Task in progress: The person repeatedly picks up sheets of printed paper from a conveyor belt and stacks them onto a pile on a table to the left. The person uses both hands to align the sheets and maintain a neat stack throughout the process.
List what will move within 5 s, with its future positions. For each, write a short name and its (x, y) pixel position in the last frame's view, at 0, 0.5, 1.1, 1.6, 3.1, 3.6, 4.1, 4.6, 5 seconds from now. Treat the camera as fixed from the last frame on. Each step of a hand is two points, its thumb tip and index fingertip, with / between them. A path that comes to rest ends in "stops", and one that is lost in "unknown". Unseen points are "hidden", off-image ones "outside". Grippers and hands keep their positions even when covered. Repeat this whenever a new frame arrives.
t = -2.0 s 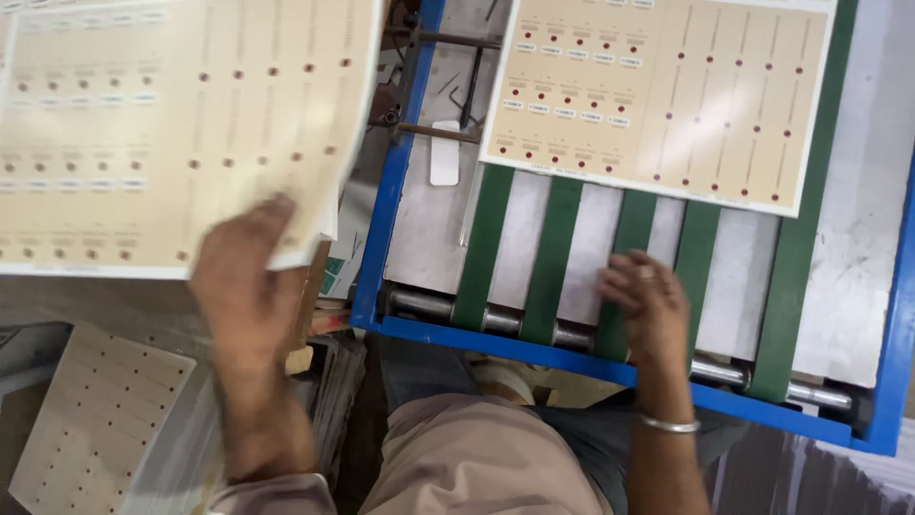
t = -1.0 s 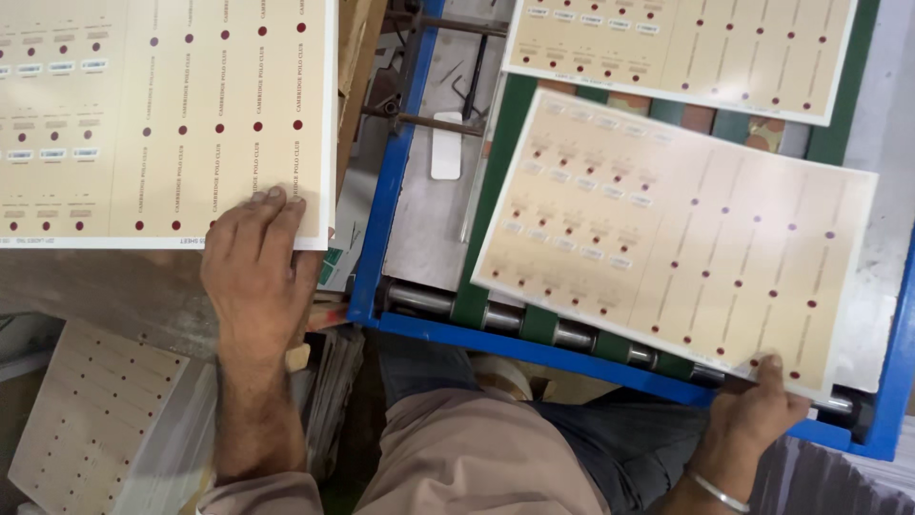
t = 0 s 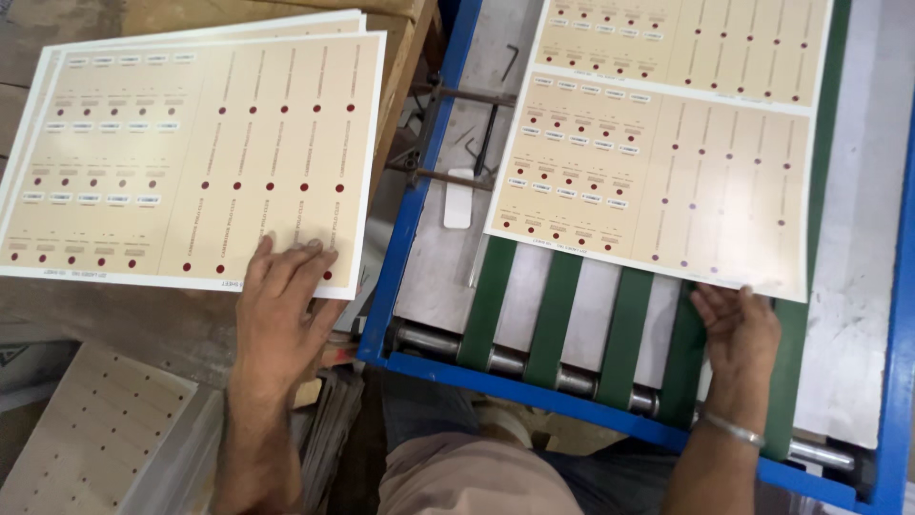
beige printed label sheet: (655, 183) (676, 72) (676, 72) (676, 72) (676, 72) hidden hidden hidden hidden
beige printed label sheet: (189, 162) (332, 214) (648, 234) (645, 249) (671, 71) stops
beige printed label sheet: hidden (132, 114) (193, 142) (190, 156) (514, 215) (669, 248) (651, 207) (621, 322) (621, 322)
beige printed label sheet: hidden hidden hidden hidden (201, 130) (224, 138) (202, 161) (154, 206) (269, 349)
left hand: (342, 297)/(331, 254) (454, 335)/(459, 303) (363, 289)/(341, 242) (334, 280)/(330, 253) (452, 377)/(437, 312) (320, 267)/(313, 235) (316, 278)/(316, 245) (291, 298)/(281, 259) (421, 387)/(427, 361)
right hand: (747, 290)/(735, 277) (549, 366)/(538, 319) (749, 345)/(764, 334) (746, 348)/(759, 338) (679, 318)/(687, 308) (784, 384)/(809, 371) (788, 296)/(795, 291) (751, 335)/(744, 328) (537, 410)/(528, 366)

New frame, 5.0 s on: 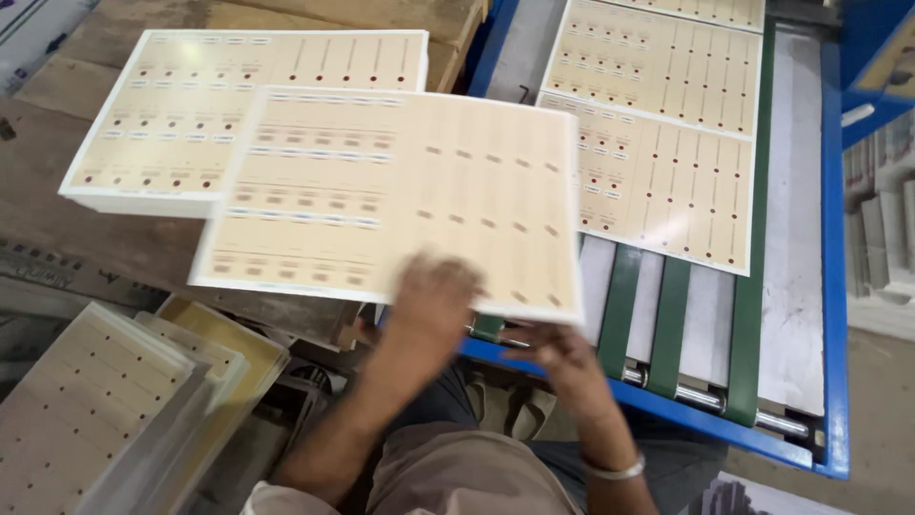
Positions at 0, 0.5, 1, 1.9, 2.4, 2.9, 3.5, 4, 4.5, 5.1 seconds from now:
beige printed label sheet: (393, 200) (667, 297) (637, 290) (650, 186) (631, 164) (657, 111) stops
beige printed label sheet: (236, 100) (236, 100) (280, 116) (259, 93) (251, 88) (250, 103) (251, 119) (426, 196) (669, 171) (667, 146)
beige printed label sheet: hidden hidden hidden hidden hidden hidden hidden (233, 99) (284, 85) (317, 88)
left hand: (459, 307)/(468, 282) (413, 237)/(388, 187) (389, 207)/(380, 183) (390, 212)/(379, 181) (391, 213)/(380, 180) (387, 215)/(372, 185) (374, 221)/(360, 190) (507, 311)/(513, 279) (385, 221)/(369, 186) (388, 225)/(378, 189)
right hand: (552, 337)/(542, 309) (712, 368)/(719, 362) (698, 361)/(709, 353) (694, 258)/(699, 248) (678, 254)/(667, 251) (631, 346)/(628, 337) (617, 352)/(611, 340) (538, 294)/(531, 275) (720, 252)/(727, 248) (721, 232)/(715, 227)

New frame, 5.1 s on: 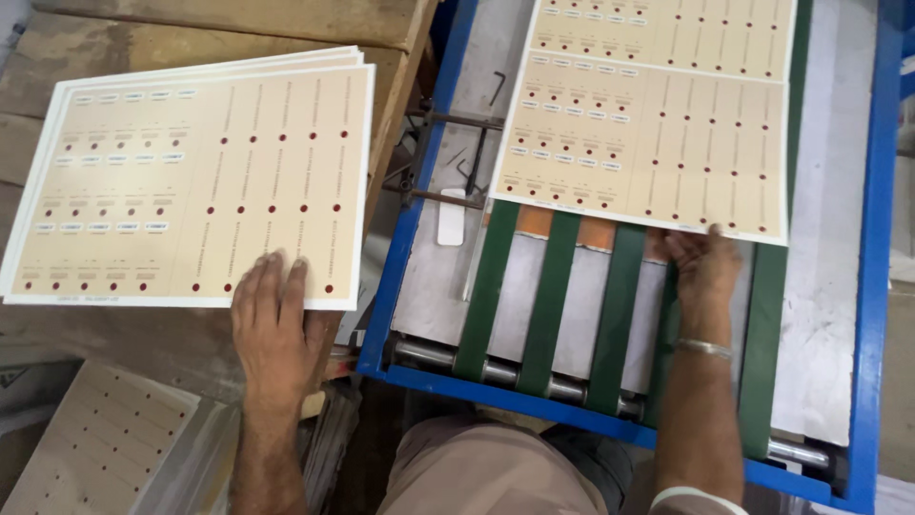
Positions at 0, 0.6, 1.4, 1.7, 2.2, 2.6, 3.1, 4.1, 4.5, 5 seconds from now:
beige printed label sheet: (640, 143) (642, 68) (642, 68) (642, 68) (642, 68) (642, 68) hidden hidden hidden hidden
beige printed label sheet: (193, 186) (384, 234) (626, 195) (644, 173) (625, 136) (623, 94) stops
beige printed label sheet: hidden (171, 181) (180, 180) (182, 184) (197, 171) (194, 180) (449, 253) (603, 156) (598, 102) (598, 102)
beige printed label sheet: hidden hidden hidden hidden hidden hidden (176, 183) (195, 166) (178, 176) (447, 229)
left hand: (321, 304)/(301, 270) (487, 347)/(483, 306) (308, 286)/(291, 261) (307, 286)/(291, 265) (312, 283)/(288, 259) (274, 290)/(275, 255) (440, 348)/(423, 302) (299, 267)/(294, 251) (296, 275)/(294, 237) (452, 333)/(440, 286)
right hand: (715, 228)/(708, 221) (507, 310)/(500, 289) (722, 276)/(735, 263) (733, 259)/(741, 247) (731, 216)/(729, 208) (640, 267)/(629, 264) (598, 293)/(607, 277) (714, 241)/(713, 233) (640, 288)/(630, 280) (595, 293)/(607, 271)

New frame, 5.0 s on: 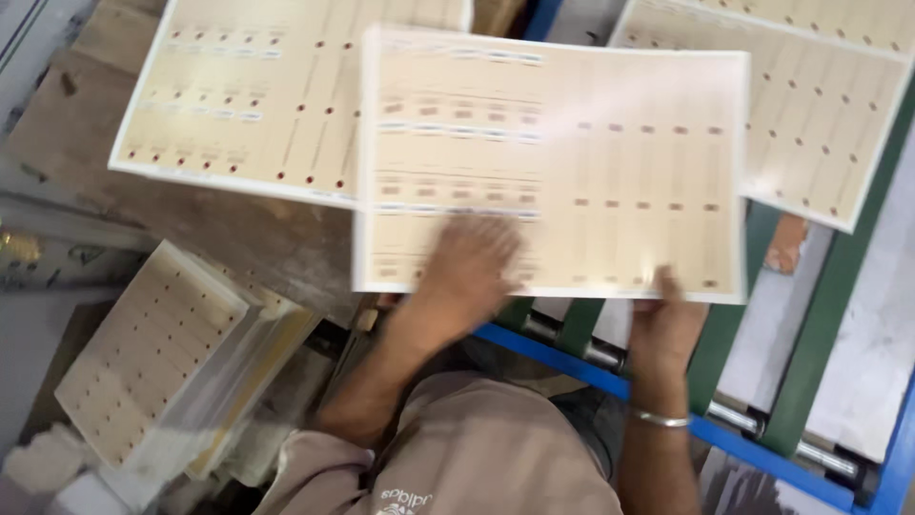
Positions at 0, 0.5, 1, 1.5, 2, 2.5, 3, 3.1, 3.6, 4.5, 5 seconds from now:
beige printed label sheet: (550, 172) (700, 227) (689, 195) (780, 67) (780, 67) (780, 67) (780, 67) (780, 67) (780, 67) (780, 67) hidden
beige printed label sheet: (279, 79) (305, 106) (290, 113) (324, 142) (666, 222) (689, 247) (703, 223) (715, 84) stops
beige printed label sheet: hidden hidden hidden (167, 68) (167, 68) (295, 108) (286, 114) (287, 115) (327, 136) (689, 261) (675, 237)
beige printed label sheet: hidden hidden hidden hidden hidden hidden hidden hidden (164, 70) (278, 101) (273, 110)
left hand: (515, 287)/(511, 238) (388, 211)/(388, 183) (378, 211)/(380, 191) (419, 250)/(427, 214) (427, 238)/(403, 188) (380, 211)/(383, 189) (374, 219)/(382, 195) (374, 228)/(375, 197) (401, 254)/(415, 213) (374, 211)/(375, 187) (369, 213)/(373, 192)
right hand: (661, 278)/(678, 259) (766, 322)/(785, 316) (757, 296)/(749, 286) (592, 304)/(581, 282) (752, 316)/(772, 309) (766, 346)/(780, 336) (765, 323)/(755, 312) (762, 331)/(750, 323) (602, 308)/(594, 285) (763, 364)/(775, 357) (760, 336)/(764, 328)

